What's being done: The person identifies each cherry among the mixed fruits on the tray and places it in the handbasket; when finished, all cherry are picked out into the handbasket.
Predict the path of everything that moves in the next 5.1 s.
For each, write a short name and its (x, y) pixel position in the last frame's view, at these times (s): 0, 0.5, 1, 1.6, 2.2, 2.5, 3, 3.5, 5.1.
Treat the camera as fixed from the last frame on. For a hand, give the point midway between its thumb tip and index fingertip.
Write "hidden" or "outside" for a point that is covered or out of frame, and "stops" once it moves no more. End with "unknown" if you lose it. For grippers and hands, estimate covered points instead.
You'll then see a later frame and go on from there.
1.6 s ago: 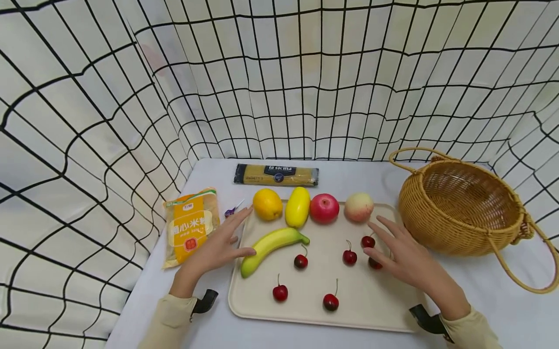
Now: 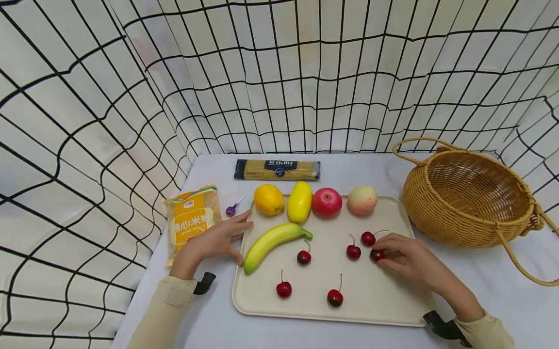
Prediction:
dark red cherry: (376, 255) (373, 256) (374, 255) (371, 247) (371, 218) (370, 204) (411, 161) (441, 160) hidden
right hand: (362, 257) (360, 258) (360, 257) (360, 250) (361, 221) (362, 207) (400, 163) (428, 161) (423, 193)

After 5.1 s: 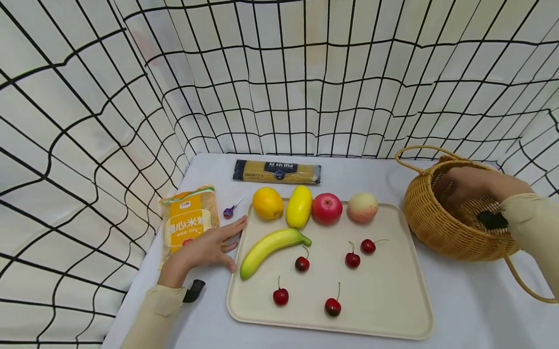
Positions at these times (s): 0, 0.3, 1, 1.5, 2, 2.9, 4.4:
red cherry: (368, 246) (368, 246) (368, 246) (367, 247) (367, 247) (365, 226) (434, 169)
right hand: (425, 201) (439, 174) (362, 240) (352, 248) (351, 248) (349, 228) (420, 171)

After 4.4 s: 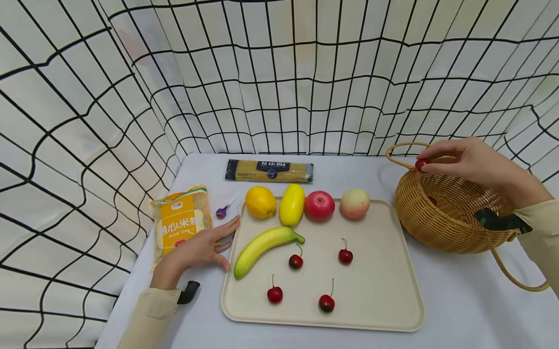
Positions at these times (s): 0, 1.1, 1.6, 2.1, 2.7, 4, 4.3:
red cherry: (422, 165) hidden hidden (445, 196) stops
right hand: (409, 167) (424, 197) unknown

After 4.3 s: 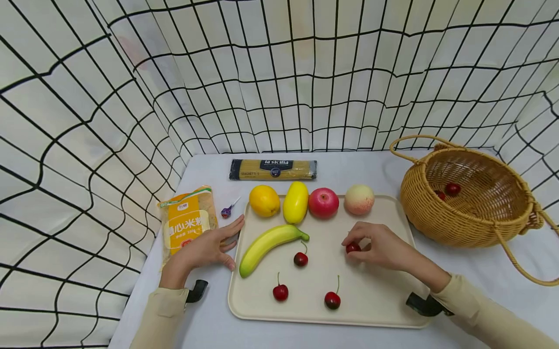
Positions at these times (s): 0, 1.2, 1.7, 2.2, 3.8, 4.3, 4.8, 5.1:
red cherry: (353, 248) (397, 182) (413, 171) (440, 157) hidden hidden hidden (435, 190)
right hand: (335, 251) (379, 185) (394, 174) (420, 160) unknown

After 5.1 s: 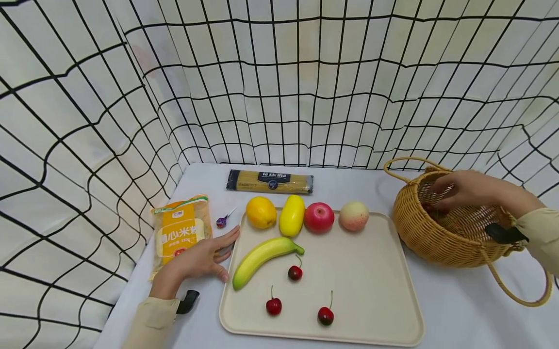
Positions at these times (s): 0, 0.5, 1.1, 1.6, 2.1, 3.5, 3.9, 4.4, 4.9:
dark red cherry with long stem: (325, 316) (325, 316) (325, 316) (325, 316) (330, 320) (331, 277) (331, 256) (343, 223) (371, 195)
right hand: (418, 198) (428, 197) (363, 276) (314, 318) (309, 327) (317, 282) (317, 261) (329, 229) (360, 201)

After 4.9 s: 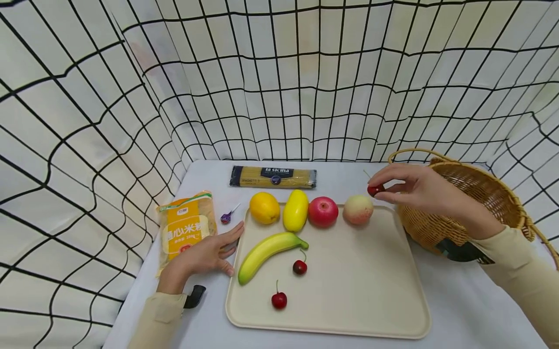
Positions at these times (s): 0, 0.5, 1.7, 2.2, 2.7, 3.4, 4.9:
dark red cherry with long stem: (375, 189) (416, 171) hidden hidden hidden (440, 203) (440, 203)
right hand: (363, 195) (403, 175) (407, 206) unknown

